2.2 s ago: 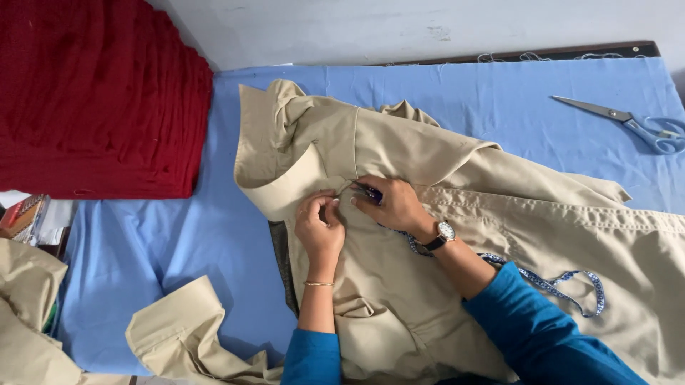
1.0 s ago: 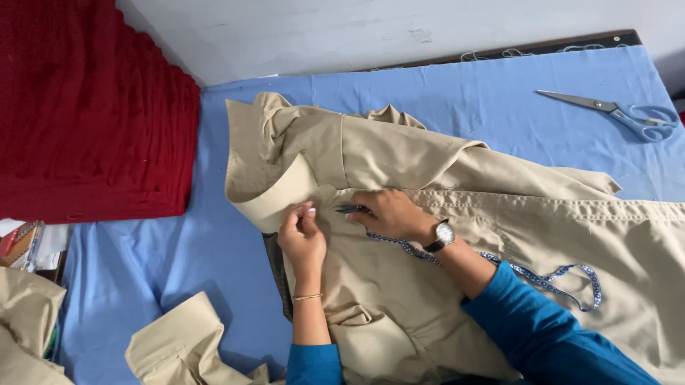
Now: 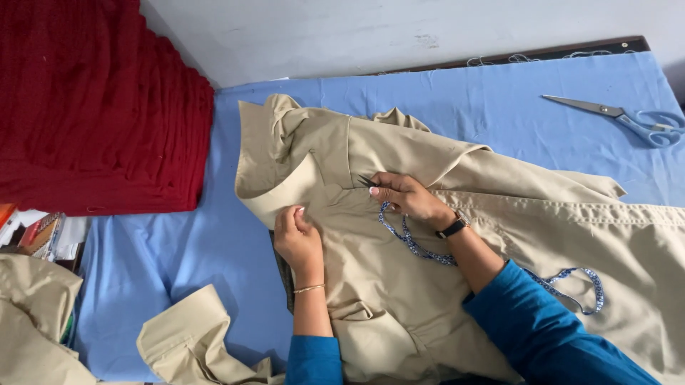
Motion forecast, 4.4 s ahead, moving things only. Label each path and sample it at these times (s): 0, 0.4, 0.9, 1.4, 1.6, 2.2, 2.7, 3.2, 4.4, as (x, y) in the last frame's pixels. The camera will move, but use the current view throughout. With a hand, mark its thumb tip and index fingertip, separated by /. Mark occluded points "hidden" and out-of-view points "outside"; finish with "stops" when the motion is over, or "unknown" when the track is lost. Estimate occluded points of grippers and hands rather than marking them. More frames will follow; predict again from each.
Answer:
khaki long-sleeved shirt: (437, 246) (436, 247) (438, 247) (430, 243) (428, 245) (438, 240) (502, 240) stops
thread snips with blue patterned lanyard: (371, 183) (373, 180) (371, 187) (461, 157) (505, 152) outside outside (630, 236) (609, 238)
left hand: (298, 209)/(301, 209) (336, 213)/(329, 210) (292, 215)/(300, 219) (293, 206)/(299, 221) (294, 208)/(296, 211) (291, 207)/(293, 207) (398, 197)/(385, 190) (579, 227)/(592, 214) (583, 213)/(574, 216)
right hand: (372, 190)/(370, 195) (374, 185)/(373, 194) (368, 197)/(366, 197) (441, 170)/(443, 147) (480, 151)/(482, 150) outside outside (614, 228)/(612, 230) (596, 237)/(602, 239)

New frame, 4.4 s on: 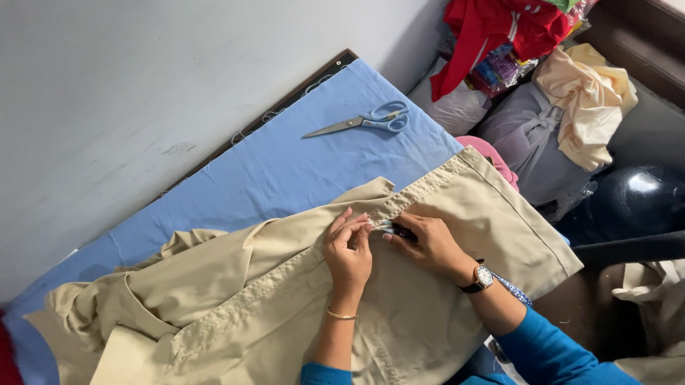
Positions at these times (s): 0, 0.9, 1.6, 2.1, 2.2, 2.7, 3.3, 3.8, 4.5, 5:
khaki long-sleeved shirt: (321, 294) (327, 288) (316, 307) (322, 309) (331, 326) (300, 339) (294, 330) (297, 319) (295, 321) (298, 317)
thread snips with blue patterned lanyard: (398, 230) (434, 213) (521, 159) (546, 269) (504, 290) (428, 331) (413, 369) (421, 367) (439, 360) (418, 344)
left hand: (370, 222)/(368, 226) (401, 326)/(416, 339) (196, 364)/(162, 334) (263, 370)/(243, 348) (298, 365)/(271, 343) (371, 347)/(380, 336) (400, 359)/(382, 329) (381, 349)/(379, 344) (380, 360)/(357, 340) (361, 345)/(366, 347)
right hand: (388, 236)/(396, 232) (421, 208)/(433, 223) (499, 167)/(510, 163) (507, 278)/(507, 273) (472, 300)/(471, 293) (404, 329)/(399, 330) (411, 356)/(396, 349) (426, 361)/(398, 355) (419, 361)/(411, 352) (430, 347)/(415, 335)

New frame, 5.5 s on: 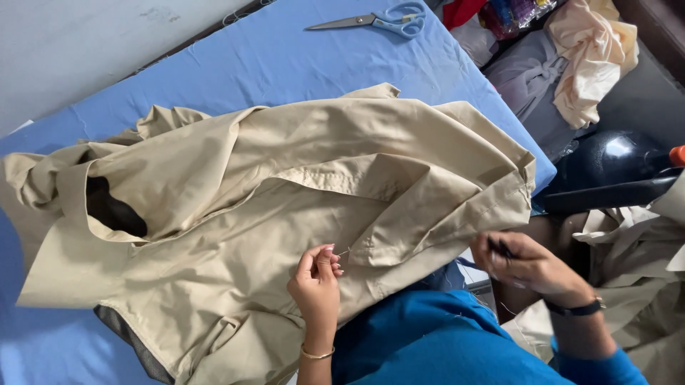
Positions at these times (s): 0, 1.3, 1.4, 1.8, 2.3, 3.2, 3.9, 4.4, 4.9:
thread snips with blue patterned lanyard: (499, 248) (367, 247) (366, 248) (367, 246) (383, 256) (416, 218) (386, 220) (382, 221) (423, 215)
left hand: (325, 249)/(334, 250) (342, 251)/(349, 253) (342, 252)/(350, 254) (338, 253)/(344, 258) (357, 251)/(355, 253) (366, 222)/(366, 227) (362, 217)/(363, 221) (360, 218)/(360, 222) (380, 263)/(382, 265)
right hand: (482, 266)/(488, 272) (370, 254)/(386, 252) (369, 254)/(386, 255) (369, 253)/(384, 251) (380, 271)/(374, 248) (395, 216)/(396, 226) (385, 229)/(393, 215) (382, 229)/(398, 224) (402, 240)/(407, 203)

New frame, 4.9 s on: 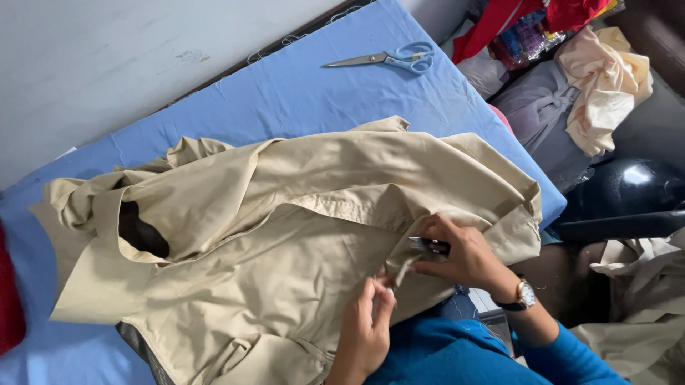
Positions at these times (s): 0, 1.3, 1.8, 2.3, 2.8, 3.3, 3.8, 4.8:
khaki long-sleeved shirt: (294, 235) (319, 253) (293, 256) (319, 231) (299, 238) (287, 249) stops
thread snips with blue patterned lanyard: (431, 246) hidden hidden (529, 149) (290, 269) (324, 332) (353, 342) (353, 350)
left hand: (388, 293)/(390, 295) (158, 352)/(156, 361) (135, 348)/(133, 319) (325, 368)/(305, 336) (295, 379)/(298, 378) outside (342, 377)/(351, 376) (343, 376)/(351, 367)

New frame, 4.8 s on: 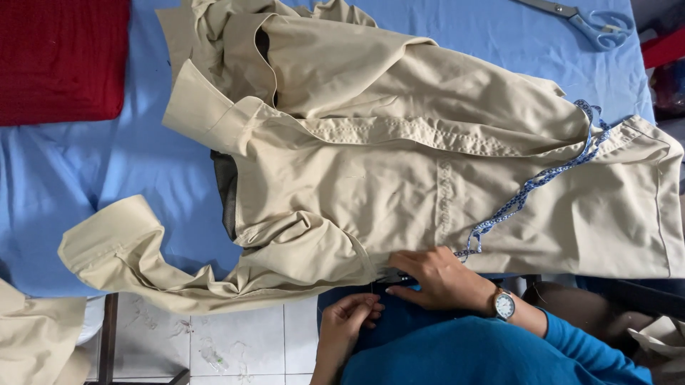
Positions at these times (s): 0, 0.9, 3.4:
thread snips with blue patterned lanyard: (400, 281) (424, 293) (669, 180)
left hand: (370, 300)/(378, 297) (302, 340)/(306, 327) (239, 239)/(224, 219)
right hand: (389, 286)/(393, 268) (413, 302)/(426, 288) (609, 169)/(634, 124)

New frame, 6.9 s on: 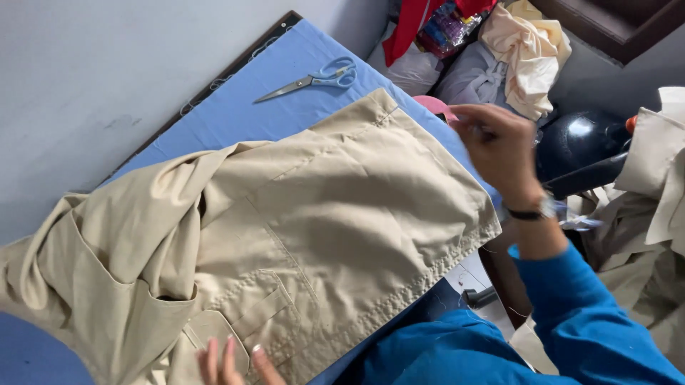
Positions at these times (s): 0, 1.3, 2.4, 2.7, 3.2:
khaki long-sleeved shirt: (278, 246) (275, 206) (270, 215) (266, 223) (268, 243)
thread snips with blue patterned lanyard: (485, 134) (395, 119) (406, 120) stops
left hand: (254, 346)/(231, 340) (382, 130)/(377, 134) (380, 138)/(379, 140) (282, 189)/(270, 194) (287, 188)/(285, 186)
right hand: (450, 119)/(451, 113) (384, 120)/(386, 121) (396, 122)/(398, 119) (395, 120)/(402, 123) (398, 119)/(404, 119)

